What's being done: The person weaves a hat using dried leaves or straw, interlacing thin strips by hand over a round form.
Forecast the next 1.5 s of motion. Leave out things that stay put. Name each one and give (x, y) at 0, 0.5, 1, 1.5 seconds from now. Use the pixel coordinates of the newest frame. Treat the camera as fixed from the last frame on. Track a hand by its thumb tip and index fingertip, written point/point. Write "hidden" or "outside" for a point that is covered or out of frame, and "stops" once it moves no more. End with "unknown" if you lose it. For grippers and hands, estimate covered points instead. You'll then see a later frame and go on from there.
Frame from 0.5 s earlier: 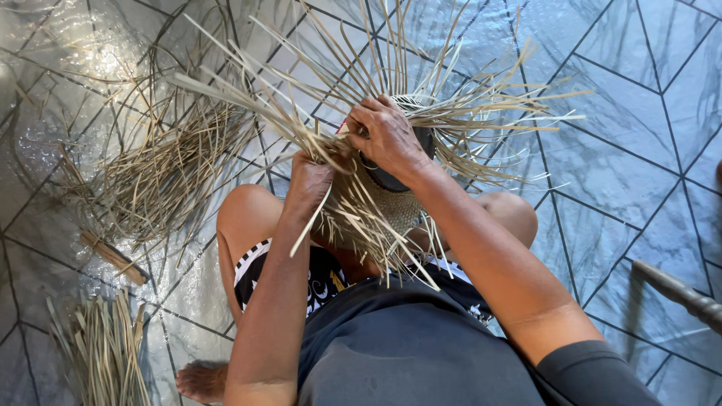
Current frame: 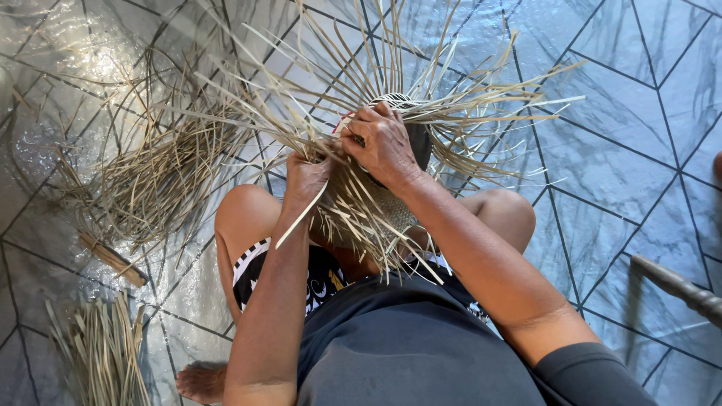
left hand: (342, 147)/(338, 143) (357, 148)/(347, 146) (353, 147)/(346, 154) (346, 149)/(341, 142)
right hand: (341, 140)/(347, 140) (363, 179)/(363, 167) (344, 125)/(345, 125) (312, 131)/(319, 123)

